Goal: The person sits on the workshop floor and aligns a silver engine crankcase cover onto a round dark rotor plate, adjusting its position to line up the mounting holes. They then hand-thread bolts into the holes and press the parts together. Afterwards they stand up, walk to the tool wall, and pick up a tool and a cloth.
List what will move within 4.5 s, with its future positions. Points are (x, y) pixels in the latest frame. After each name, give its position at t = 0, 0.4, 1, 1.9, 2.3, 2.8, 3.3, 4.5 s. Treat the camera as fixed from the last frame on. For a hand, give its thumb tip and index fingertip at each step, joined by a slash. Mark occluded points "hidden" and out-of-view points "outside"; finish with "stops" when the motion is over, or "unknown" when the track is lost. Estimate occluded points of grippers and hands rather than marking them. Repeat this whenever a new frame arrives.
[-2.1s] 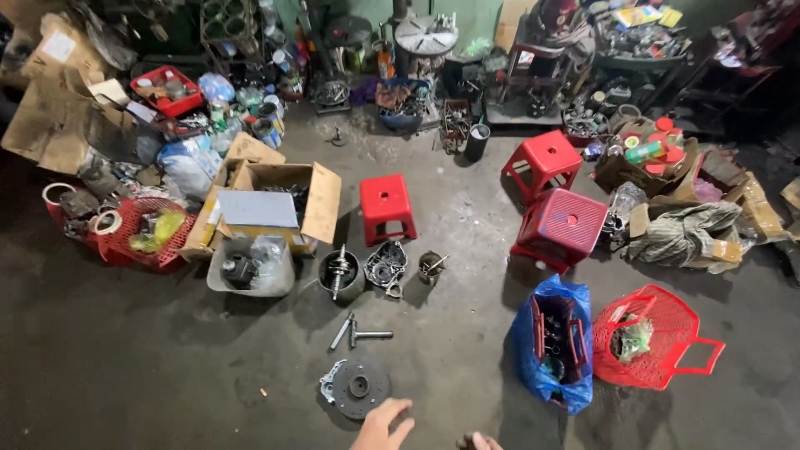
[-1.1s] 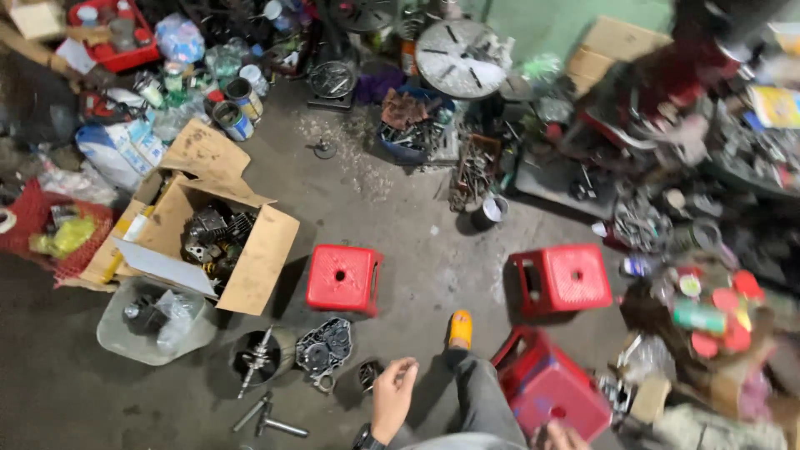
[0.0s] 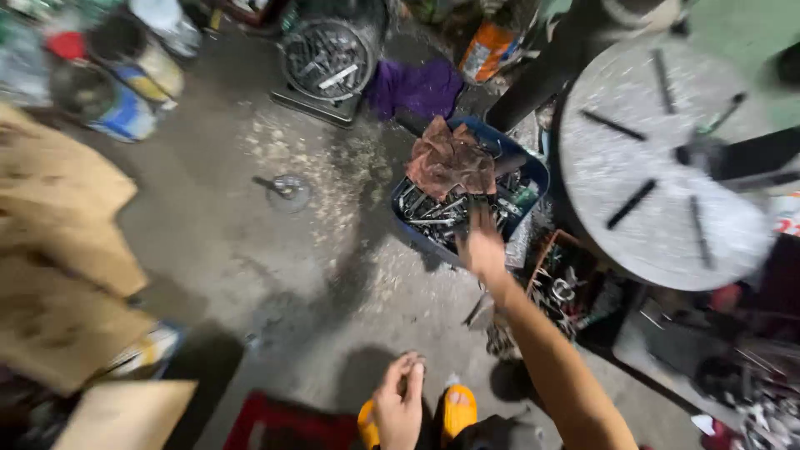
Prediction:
reddish-brown rag: (448, 160) (441, 179) (425, 227) (486, 75) (486, 75) hidden hidden hidden
left hand: (419, 367)/(416, 355) (422, 307)/(417, 295) (391, 260)/(388, 246) outside/(314, 431) outside unknown
right hand: (456, 236)/(477, 206) (456, 196)/(471, 180) (431, 270)/(426, 238) (381, 444)/(375, 424) outside outside outside unknown

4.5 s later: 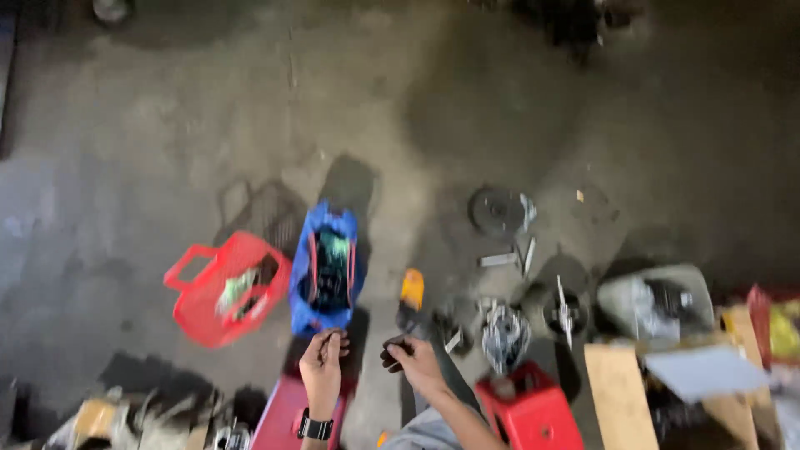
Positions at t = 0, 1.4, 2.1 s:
left hand: (335, 335)/(339, 329) outside outside
right hand: (390, 346)/(384, 346) outside outside

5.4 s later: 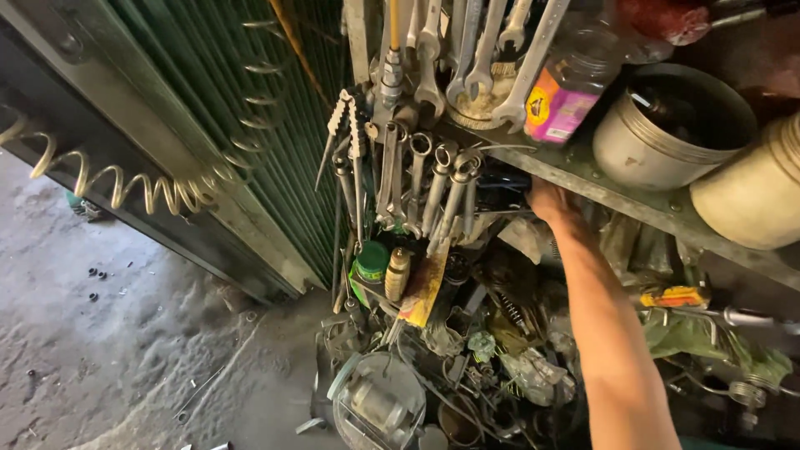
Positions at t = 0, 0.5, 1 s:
blue-handled T-wrench: (502, 183) (532, 224) outside
right hand: (533, 177)/(535, 159) (561, 233)/(562, 220) outside

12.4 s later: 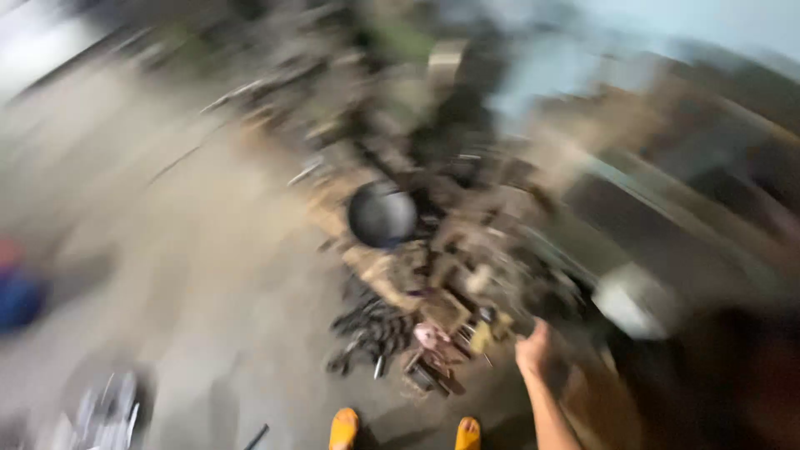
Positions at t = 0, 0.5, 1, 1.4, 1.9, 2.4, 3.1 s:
olive-gray cloth: (560, 350) (502, 363) (430, 380) (358, 396) outside outside outside

